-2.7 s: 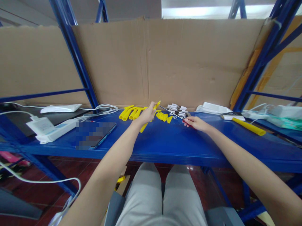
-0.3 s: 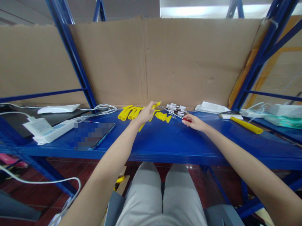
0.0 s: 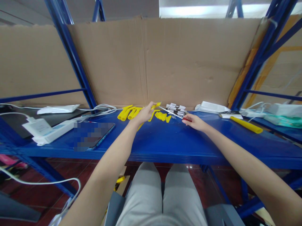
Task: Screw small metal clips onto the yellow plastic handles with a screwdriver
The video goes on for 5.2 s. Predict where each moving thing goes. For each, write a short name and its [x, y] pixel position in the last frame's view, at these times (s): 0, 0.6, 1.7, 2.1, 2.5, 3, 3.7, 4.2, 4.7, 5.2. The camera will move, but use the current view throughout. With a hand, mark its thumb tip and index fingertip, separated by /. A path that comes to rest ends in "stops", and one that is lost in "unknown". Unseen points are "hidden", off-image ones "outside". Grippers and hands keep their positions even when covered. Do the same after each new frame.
yellow plastic handle: [148, 116] [148, 117] [150, 118] stops
red-handled screwdriver: [176, 116] [177, 115] [172, 128] [173, 126] [174, 126] [174, 125] [176, 123] [180, 113] [177, 116] [177, 117]
left hand: [153, 109]/[156, 105] [153, 110]/[157, 105] [156, 112]/[160, 107] [156, 113]/[157, 108] [155, 115]/[156, 110] [156, 116]/[157, 111] [158, 116]/[159, 111] [157, 115]/[157, 110] stops

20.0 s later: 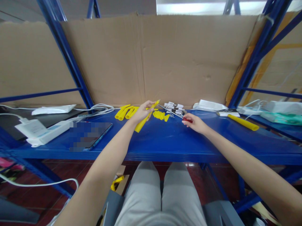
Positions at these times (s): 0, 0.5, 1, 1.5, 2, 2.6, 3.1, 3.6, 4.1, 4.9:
red-handled screwdriver: [176, 116] [176, 114] [175, 114] [176, 114] [176, 114] [176, 115] [176, 117] [175, 119] [174, 123] [180, 123]
right hand: [181, 121]/[182, 120] [182, 120]/[182, 122] [182, 119]/[182, 122] [182, 119]/[183, 121] [181, 120]/[182, 122] [181, 121]/[183, 121] [182, 122]/[184, 120] [184, 124]/[185, 123] [181, 125]/[181, 124] [164, 109]/[162, 109]

